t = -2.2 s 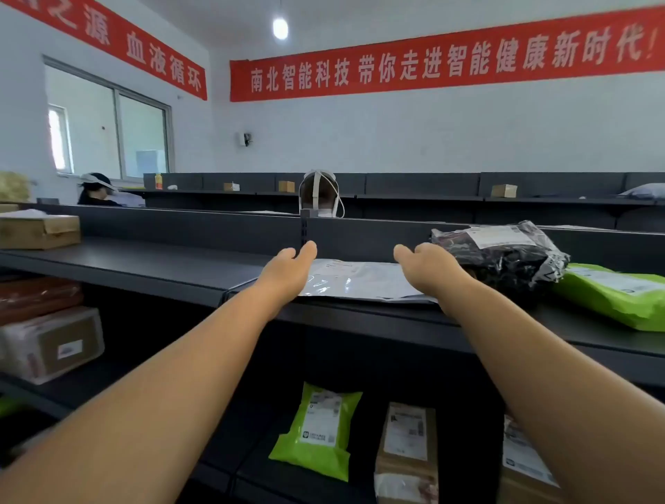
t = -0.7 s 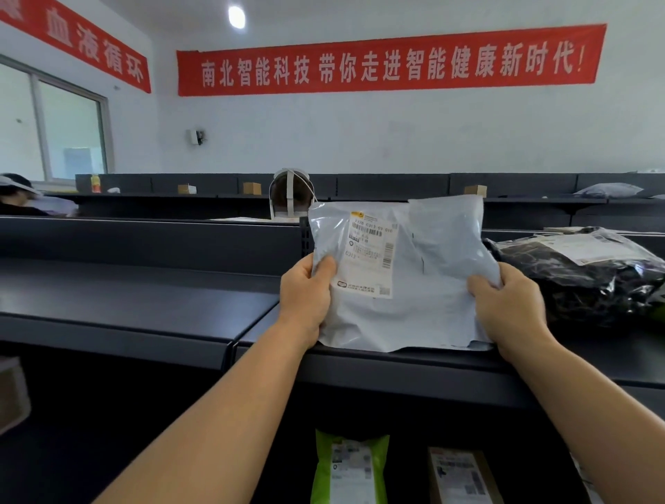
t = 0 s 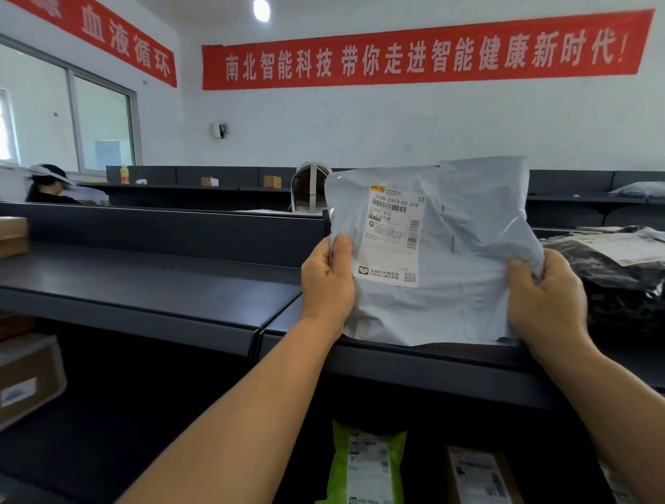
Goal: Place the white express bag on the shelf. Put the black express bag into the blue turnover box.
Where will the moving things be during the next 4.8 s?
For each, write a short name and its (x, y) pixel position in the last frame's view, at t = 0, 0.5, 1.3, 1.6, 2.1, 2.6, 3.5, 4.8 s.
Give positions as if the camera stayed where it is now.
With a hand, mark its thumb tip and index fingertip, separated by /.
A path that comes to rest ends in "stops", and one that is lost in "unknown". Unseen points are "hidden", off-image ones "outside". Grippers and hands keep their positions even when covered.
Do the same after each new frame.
white express bag: (431, 253) (422, 273) (400, 305) stops
black express bag: (615, 275) (615, 275) (615, 275) (615, 275) (603, 277) (615, 267) (648, 257) outside
left hand: (342, 231)/(354, 255) (342, 229)/(343, 249) (481, 233)/(446, 214) (576, 221)/(516, 215) (597, 229)/(542, 261) (596, 251)/(547, 253) (643, 271)/(554, 230) outside
right hand: (519, 255)/(517, 265) (503, 265)/(499, 276) (592, 204)/(592, 207) outside outside outside/(650, 254) outside unknown

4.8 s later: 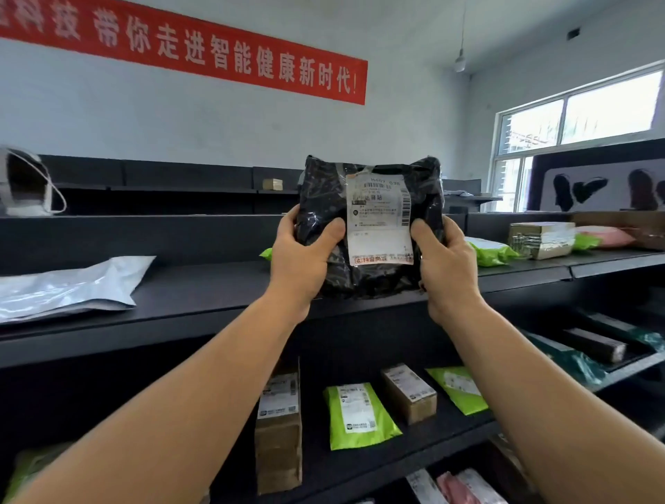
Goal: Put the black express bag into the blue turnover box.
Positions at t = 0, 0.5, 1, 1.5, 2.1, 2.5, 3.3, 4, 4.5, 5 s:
black express bag: (371, 227) (568, 266) outside outside outside outside outside outside outside outside
left hand: (342, 220)/(307, 203) (533, 253)/(493, 243) outside outside outside outside outside outside outside outside
right hand: (411, 222)/(408, 217) (609, 260)/(600, 266) outside outside outside outside outside outside outside outside

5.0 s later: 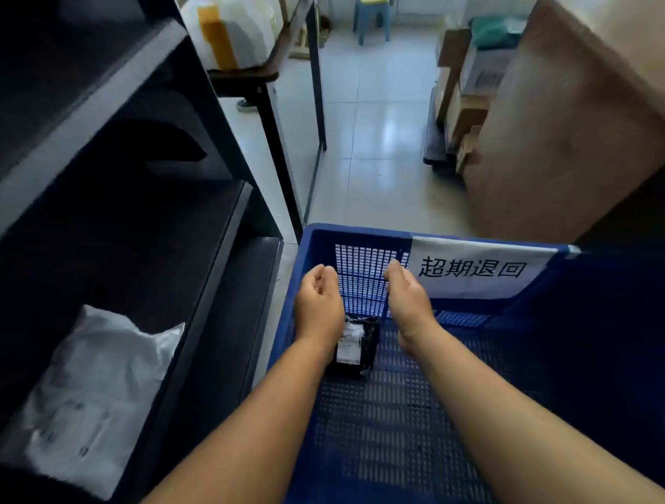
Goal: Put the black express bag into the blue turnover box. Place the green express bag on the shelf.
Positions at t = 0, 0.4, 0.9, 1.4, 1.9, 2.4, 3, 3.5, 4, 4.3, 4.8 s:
left hand: (329, 264)/(327, 265) (85, 236)/(115, 231) unknown
right hand: (391, 260)/(380, 266) (283, 181)/(268, 203) unknown

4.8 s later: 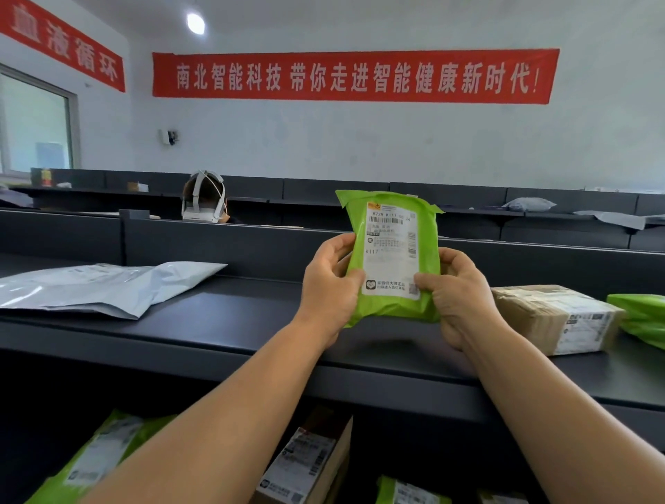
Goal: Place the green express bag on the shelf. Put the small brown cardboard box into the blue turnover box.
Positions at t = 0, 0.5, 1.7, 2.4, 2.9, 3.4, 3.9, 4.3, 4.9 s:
green express bag: (392, 257) (391, 284) (379, 305) stops
small brown cardboard box: (556, 319) (556, 319) (556, 319) (561, 307) (606, 277) (612, 284) (610, 291) (644, 286) outside
left hand: (360, 274)/(359, 238) (358, 287)/(377, 269) (542, 277)/(481, 280) (524, 293)/(511, 294) (562, 250)/(530, 269) (546, 234)/(509, 284) (539, 230)/(507, 281) (560, 241)/(546, 284) outside
right hand: (411, 280)/(423, 253) (414, 280)/(407, 275) (588, 270)/(600, 263) (591, 290)/(574, 285) (645, 252)/(600, 268) outside/(603, 267) outside/(611, 276) outside/(626, 270) outside

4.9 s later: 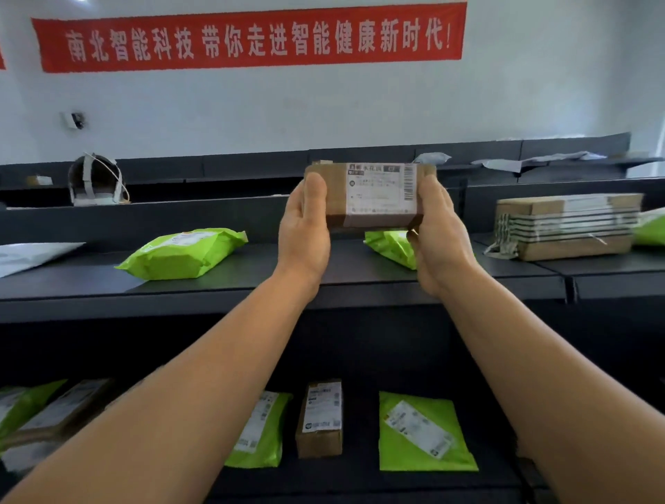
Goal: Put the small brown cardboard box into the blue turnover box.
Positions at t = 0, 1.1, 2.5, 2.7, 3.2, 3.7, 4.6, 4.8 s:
small brown cardboard box: (370, 195) outside outside outside outside outside outside outside
left hand: (312, 175)/(331, 179) outside outside outside outside outside outside outside
right hand: (422, 178)/(399, 181) outside outside outside outside outside outside outside

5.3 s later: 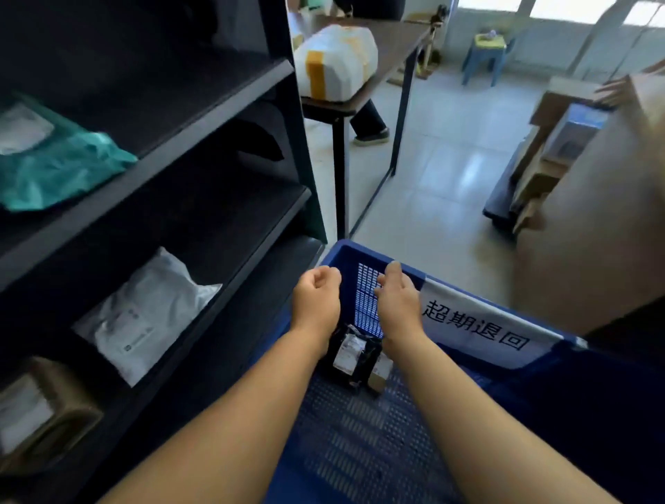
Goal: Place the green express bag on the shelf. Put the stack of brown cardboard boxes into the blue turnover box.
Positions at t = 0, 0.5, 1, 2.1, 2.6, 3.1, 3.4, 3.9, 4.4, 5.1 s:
left hand: (335, 269)/(336, 268) outside unknown
right hand: (394, 261)/(378, 271) (4, 225)/outside unknown

